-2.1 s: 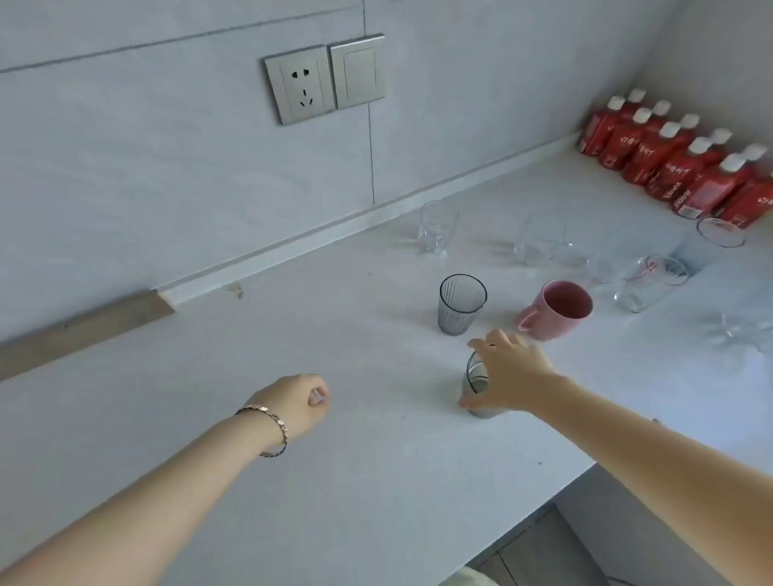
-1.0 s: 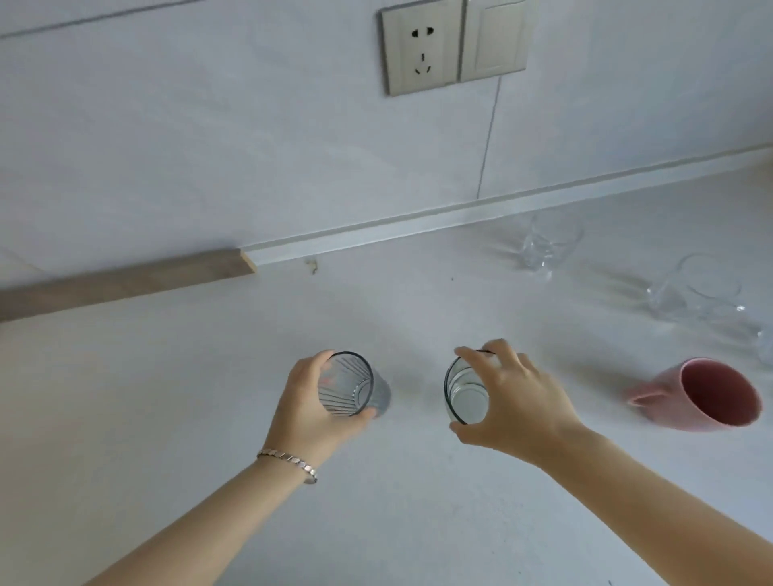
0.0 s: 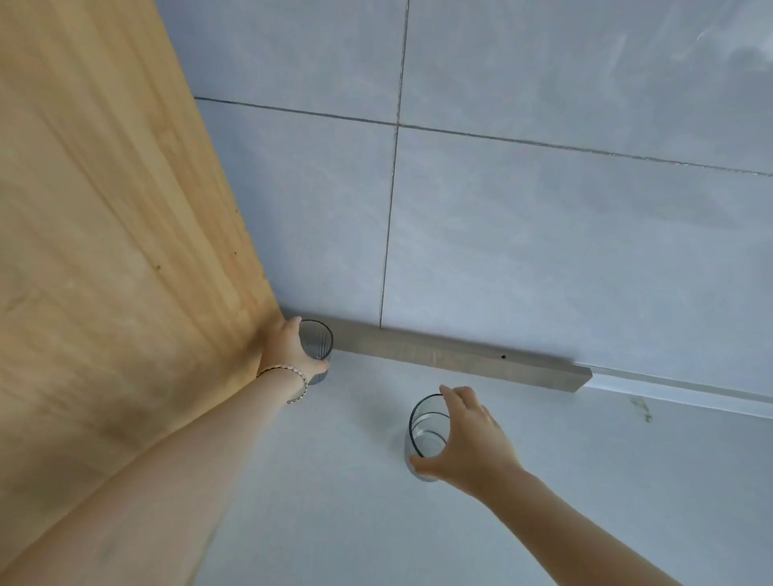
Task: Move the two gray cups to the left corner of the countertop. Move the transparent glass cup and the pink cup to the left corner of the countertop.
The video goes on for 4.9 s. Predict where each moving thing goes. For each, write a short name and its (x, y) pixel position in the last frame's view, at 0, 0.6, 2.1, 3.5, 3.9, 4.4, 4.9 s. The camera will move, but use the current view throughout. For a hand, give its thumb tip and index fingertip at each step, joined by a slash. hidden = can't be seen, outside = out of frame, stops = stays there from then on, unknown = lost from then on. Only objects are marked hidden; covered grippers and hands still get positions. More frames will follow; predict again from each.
gray ribbed glass tumbler: (314, 347) (310, 338) hidden (298, 341) stops
smoky gray glass cup: (431, 435) (353, 345) hidden (339, 346) stops
small clear glass mug: outside outside outside outside (477, 416) (411, 360) (411, 361)
pink mug: hidden hidden outside outside (660, 493) (508, 416) (452, 368)
left hand: (329, 362)/(298, 316) (320, 352)/(295, 307) outside outside (495, 451)/(476, 380) (420, 385)/(409, 332) (418, 387)/(405, 327)
right hand: (404, 453)/(436, 375) (333, 367)/(377, 312) outside outside (680, 537)/(656, 439) (508, 447)/(500, 379) (446, 400)/(463, 330)

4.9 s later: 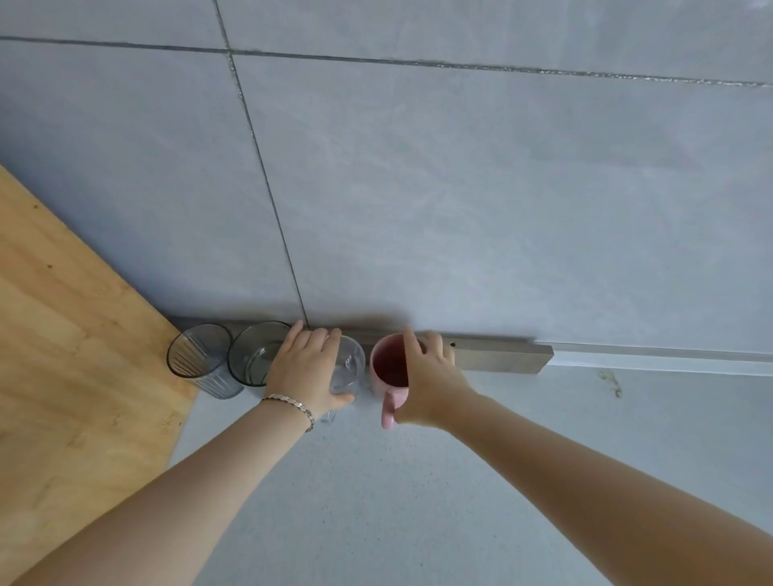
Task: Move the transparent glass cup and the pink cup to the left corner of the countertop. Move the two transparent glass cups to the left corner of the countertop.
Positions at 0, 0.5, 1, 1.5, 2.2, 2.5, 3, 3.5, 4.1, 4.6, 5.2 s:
clear glass mug: outside outside outside outside outside outside outside (658, 536) (454, 377) stops
clear glass mug: outside outside outside outside outside outside outside outside (700, 522) (683, 563) (381, 572)
left hand: (353, 395)/(334, 326) (359, 392)/(332, 316) (459, 540)/(460, 543) outside outside outside outside outside/(687, 517) (460, 407)/(458, 346) (487, 490)/(479, 451) outside
right hand: (384, 411)/(401, 322) (400, 397)/(402, 319) (567, 543)/(538, 496) outside outside outside outside outside (678, 556)/(684, 455) outside/(668, 498) outside/(393, 523)

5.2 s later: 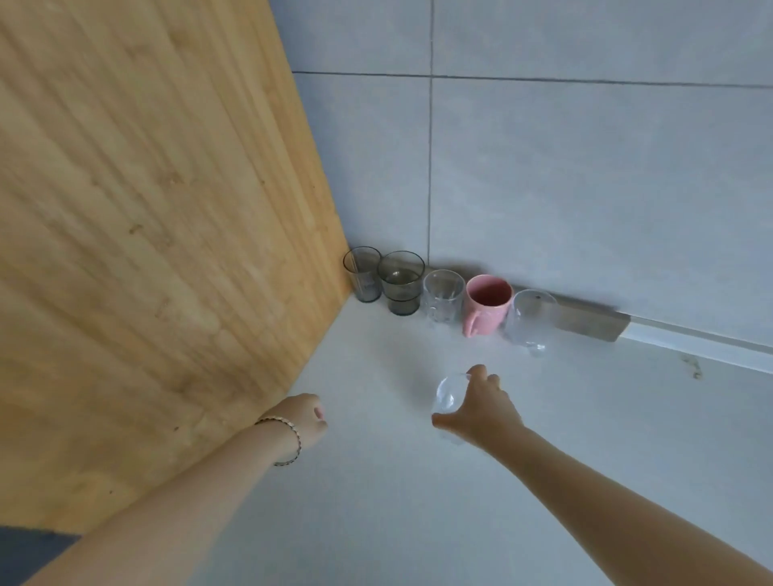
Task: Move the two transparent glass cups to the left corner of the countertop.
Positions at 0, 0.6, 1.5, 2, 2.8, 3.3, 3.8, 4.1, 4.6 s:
clear glass mug: (454, 401) (363, 317) (342, 307) stops
clear glass with red print: hidden hidden hidden hidden hidden hidden outside outside (394, 495)
clear glass mug: hidden hidden hidden hidden hidden hidden outside outside (572, 479)
left hand: (319, 419)/(321, 420) (312, 385)/(316, 383) (542, 451)/(542, 445) outside unknown
right hand: (432, 419)/(467, 379) (341, 326)/(384, 309) (657, 549)/(656, 526) unknown

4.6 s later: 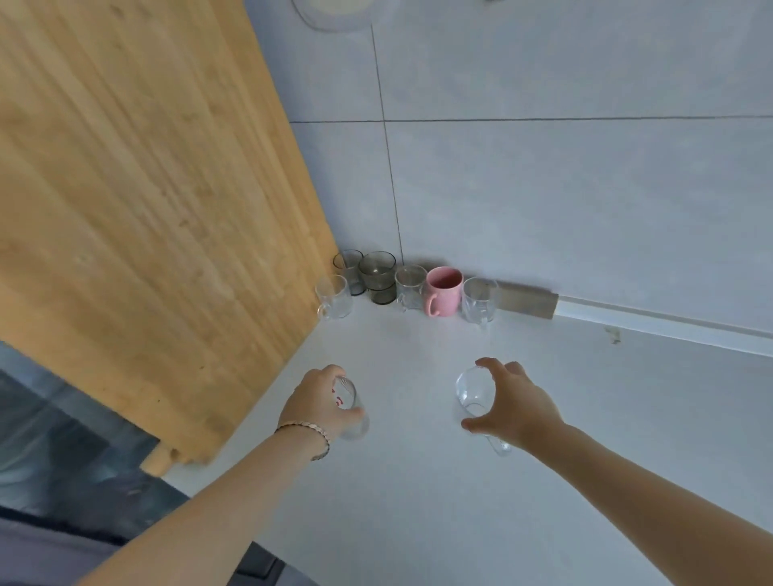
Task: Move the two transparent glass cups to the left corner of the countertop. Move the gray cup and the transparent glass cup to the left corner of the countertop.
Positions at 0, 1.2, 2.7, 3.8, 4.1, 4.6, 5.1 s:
clear glass with red print: (347, 402) (357, 286) hidden hidden hidden hidden (358, 298)
clear glass mug: (477, 395) (389, 317) hidden hidden hidden hidden (382, 314)
left hand: (363, 405)/(347, 372) (366, 298)/(364, 278) unknown
right hand: (461, 423)/(475, 359) (365, 313)/(400, 295) unknown

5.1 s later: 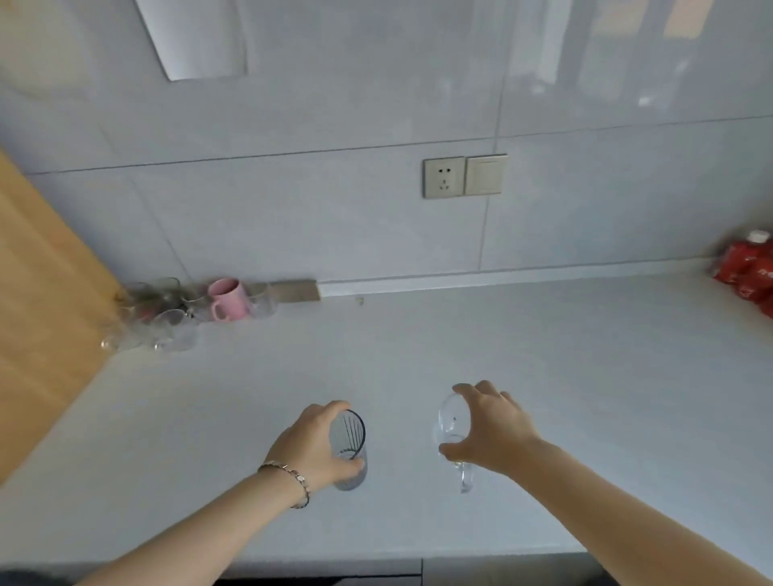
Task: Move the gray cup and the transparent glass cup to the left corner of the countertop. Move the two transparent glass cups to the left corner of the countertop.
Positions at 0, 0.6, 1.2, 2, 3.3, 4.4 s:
blue-gray ribbed glass tumbler: (348, 446) (174, 332) (195, 314) (199, 325) stops
clear glass mug: (454, 426) (246, 336) (233, 318) stops
left hand: (367, 460)/(354, 404) (190, 346)/(187, 319) (204, 322)/(208, 297) (210, 346)/(220, 321) outside outside
right hand: (436, 445)/(449, 381) (233, 349)/(256, 314) (218, 327)/(241, 301) (255, 348)/(269, 340) outside outside

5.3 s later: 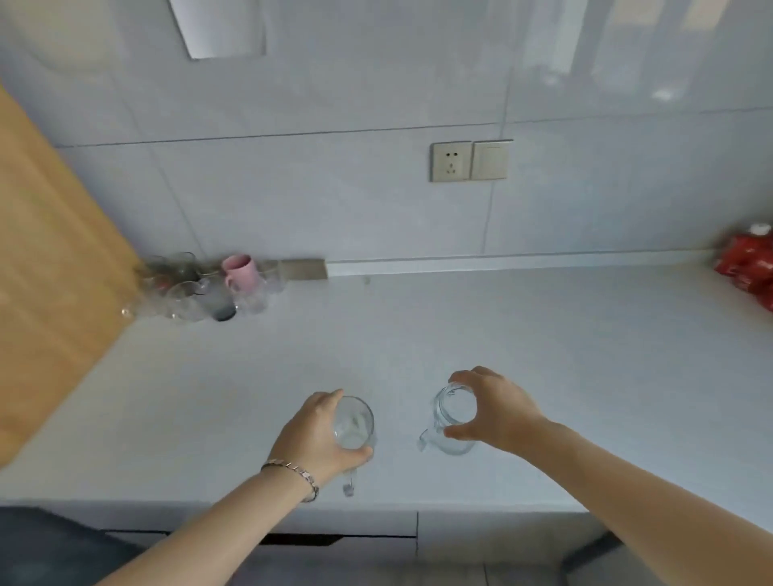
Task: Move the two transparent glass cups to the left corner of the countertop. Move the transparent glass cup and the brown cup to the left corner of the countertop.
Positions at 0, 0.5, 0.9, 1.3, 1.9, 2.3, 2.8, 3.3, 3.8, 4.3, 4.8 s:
clear flared glass mug: (354, 426) (142, 369) (101, 335) (104, 320) (109, 318) hidden hidden hidden hidden hidden hidden
clear glass jar mug: (453, 418) (247, 343) (178, 322) (133, 320) (135, 314) (137, 316) hidden hidden hidden hidden hidden
left hand: (376, 441)/(344, 381) (165, 378)/(149, 358) (119, 345)/(107, 335) (111, 333)/(111, 316) (113, 329)/(122, 307) (110, 332)/(124, 302) (305, 398)/(315, 395) outside outside outside outside
right hand: (438, 426)/(443, 377) (240, 354)/(245, 324) (173, 331)/(175, 307) (128, 328)/(132, 306) (124, 321)/(149, 294) (138, 348)/(156, 340) (355, 459)/(380, 451) outside unknown

